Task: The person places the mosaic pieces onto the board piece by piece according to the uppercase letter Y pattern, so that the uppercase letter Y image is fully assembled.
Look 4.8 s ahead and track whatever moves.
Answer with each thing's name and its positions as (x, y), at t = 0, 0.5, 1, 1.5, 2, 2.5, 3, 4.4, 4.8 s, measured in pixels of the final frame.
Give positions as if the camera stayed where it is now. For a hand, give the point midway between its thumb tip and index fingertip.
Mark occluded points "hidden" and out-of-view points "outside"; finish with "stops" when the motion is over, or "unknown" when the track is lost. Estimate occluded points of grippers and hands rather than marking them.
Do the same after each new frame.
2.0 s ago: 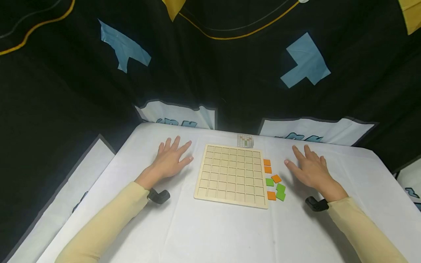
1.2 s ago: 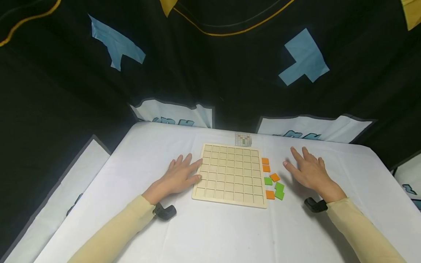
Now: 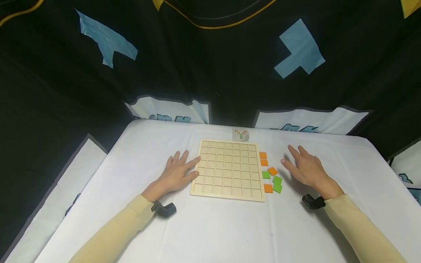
green square mosaic tile: (266, 175) (266, 175) (266, 175) (266, 175) (266, 175) (266, 175) (266, 174) (266, 174) (256, 172)
right hand: (277, 154) (274, 157) (268, 162) (258, 169) (255, 173) (255, 173) (257, 174) (256, 173) (246, 171)

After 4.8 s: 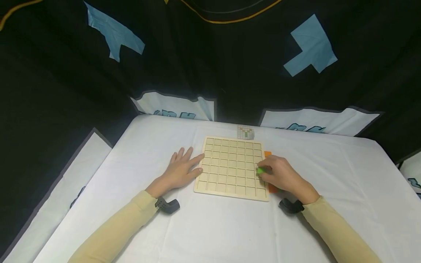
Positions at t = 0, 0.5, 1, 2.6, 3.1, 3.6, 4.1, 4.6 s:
green square mosaic tile: (261, 171) (247, 174) (237, 176) (232, 179) stops
right hand: (251, 170) (238, 173) (227, 176) (222, 178) stops

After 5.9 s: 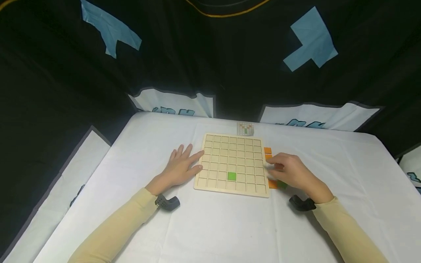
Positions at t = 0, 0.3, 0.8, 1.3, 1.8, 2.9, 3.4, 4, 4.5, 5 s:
green square mosaic tile: (283, 177) (283, 177) (283, 177) (283, 177) (283, 177) (285, 175) (285, 176) (285, 176) (281, 173) (268, 169)
right hand: (260, 167) (270, 170) (273, 174) (274, 174) (274, 173) (276, 175) (276, 176) (276, 175) (271, 171) (259, 168)

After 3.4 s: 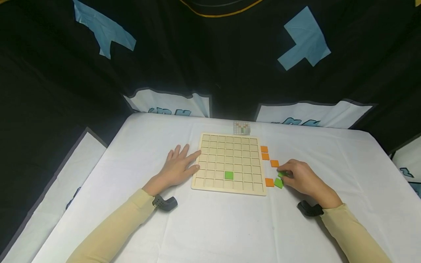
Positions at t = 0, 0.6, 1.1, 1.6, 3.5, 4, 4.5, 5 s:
green square mosaic tile: (282, 174) (282, 174) (277, 171) (265, 167) (230, 165) stops
right hand: (273, 174) (273, 173) (267, 170) (255, 167) (220, 165) stops

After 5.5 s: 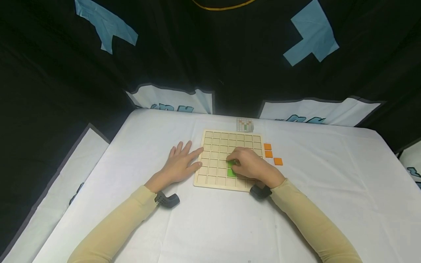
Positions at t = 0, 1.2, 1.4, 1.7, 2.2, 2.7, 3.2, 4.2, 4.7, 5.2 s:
right hand: (223, 163) (251, 161) (260, 165) (270, 169) (273, 177) (272, 180) stops

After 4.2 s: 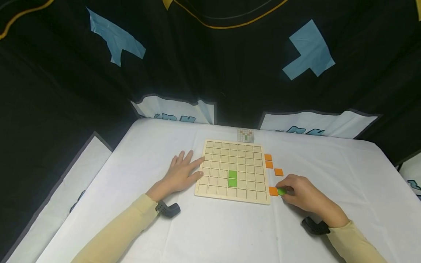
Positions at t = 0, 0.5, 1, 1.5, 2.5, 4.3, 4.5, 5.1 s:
green square mosaic tile: (282, 191) (281, 191) (281, 191) (281, 187) (269, 178) (234, 165) stops
right hand: (271, 191) (271, 191) (271, 190) (271, 187) (261, 177) (226, 164) stops

